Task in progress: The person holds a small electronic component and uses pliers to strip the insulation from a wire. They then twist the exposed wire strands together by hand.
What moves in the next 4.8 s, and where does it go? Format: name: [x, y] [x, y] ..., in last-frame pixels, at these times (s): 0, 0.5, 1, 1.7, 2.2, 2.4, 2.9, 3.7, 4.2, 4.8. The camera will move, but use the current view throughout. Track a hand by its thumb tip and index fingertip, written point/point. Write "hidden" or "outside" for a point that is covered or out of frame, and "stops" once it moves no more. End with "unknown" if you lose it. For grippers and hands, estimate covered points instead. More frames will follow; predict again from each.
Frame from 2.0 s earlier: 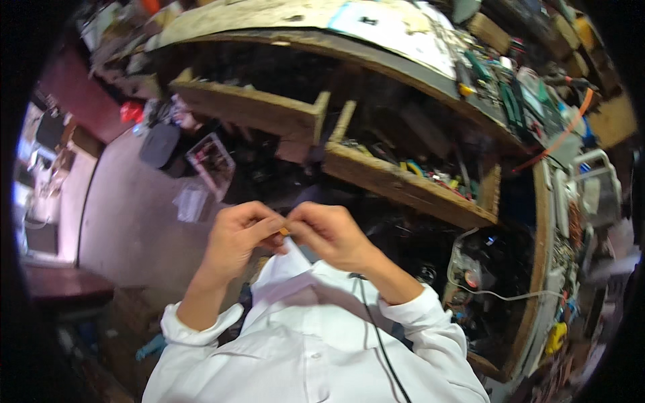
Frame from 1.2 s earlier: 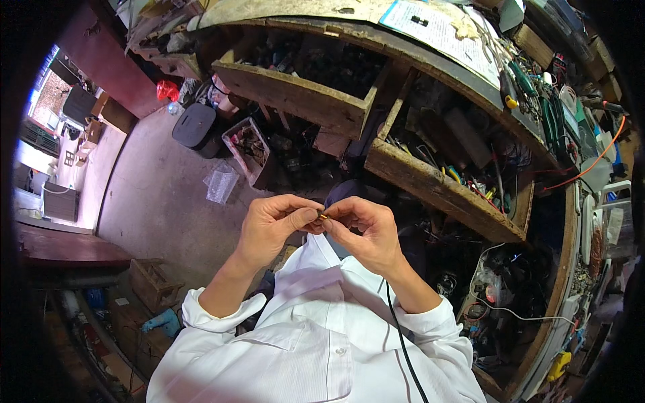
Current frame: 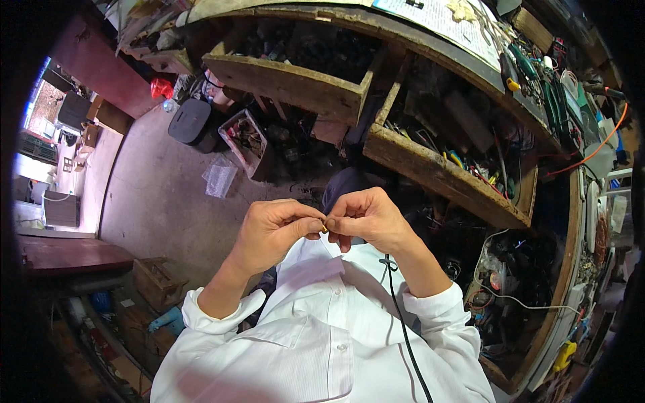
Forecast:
small black and yellow electronic component: [324, 229] [322, 217] [319, 215] [318, 221] [319, 223] [319, 225] [320, 222] stops
left hand: [317, 225]/[322, 220] [311, 216]/[315, 206] [312, 221]/[314, 205] [312, 226]/[312, 213] [312, 229]/[312, 218] [312, 230]/[312, 221] [313, 231]/[314, 222] [314, 231]/[317, 217] stops
right hand: [331, 222]/[329, 229] [329, 224]/[325, 216] [328, 224]/[325, 217] [327, 227]/[325, 220] [326, 230]/[324, 222] [326, 232]/[324, 222] [329, 224]/[325, 219] [333, 223]/[327, 214] stops

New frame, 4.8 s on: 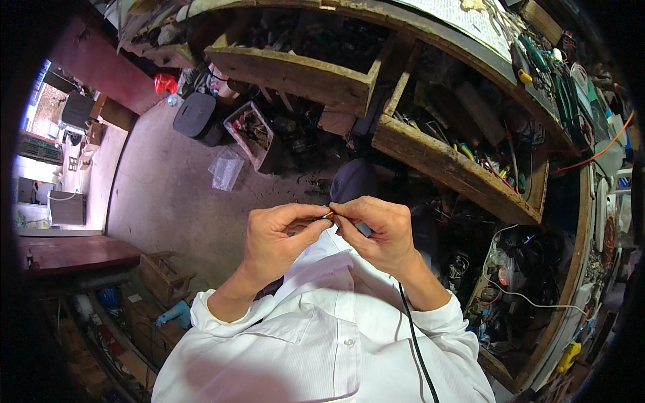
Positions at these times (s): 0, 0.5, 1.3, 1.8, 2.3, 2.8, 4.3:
small black and yellow electronic component: [330, 214] [332, 218] [341, 202] [341, 205] [342, 208] [344, 209] [342, 223]
left hand: [322, 224]/[325, 209] [325, 227]/[324, 211] [327, 205]/[335, 199] [331, 213]/[334, 200] [331, 212]/[336, 202] [336, 219]/[337, 204] [334, 220]/[334, 222]
right hand: [342, 217]/[337, 207] [338, 220]/[341, 210] [353, 204]/[350, 196] [351, 206]/[348, 199] [350, 209]/[349, 202] [354, 210]/[350, 203] [354, 230]/[352, 223]

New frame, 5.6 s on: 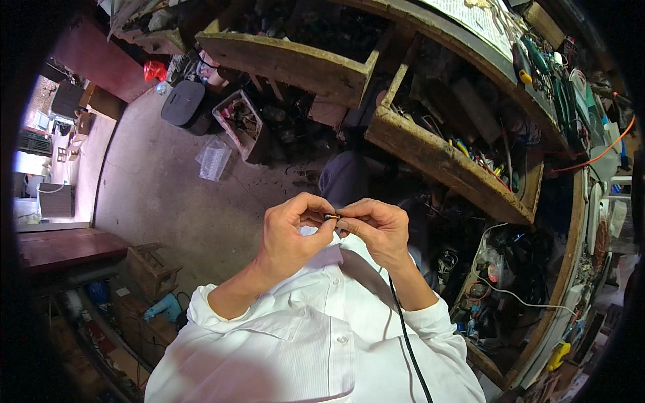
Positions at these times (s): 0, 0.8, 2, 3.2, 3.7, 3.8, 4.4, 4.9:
small black and yellow electronic component: [332, 217] [333, 214] [337, 227] [323, 199] [319, 198] [326, 210] [320, 199] [315, 196]
left hand: [330, 223]/[329, 210] [326, 214]/[332, 202] [326, 229]/[333, 219] [314, 203]/[318, 192] [310, 205]/[313, 192] [316, 214]/[320, 204] [312, 208]/[314, 196] [305, 204]/[309, 194]
right hand: [342, 224]/[340, 215] [340, 226]/[343, 213] [350, 224]/[347, 217] [337, 220]/[342, 213] [345, 236]/[346, 231] [360, 212]/[361, 211] [331, 226]/[333, 220] [336, 242]/[333, 236]

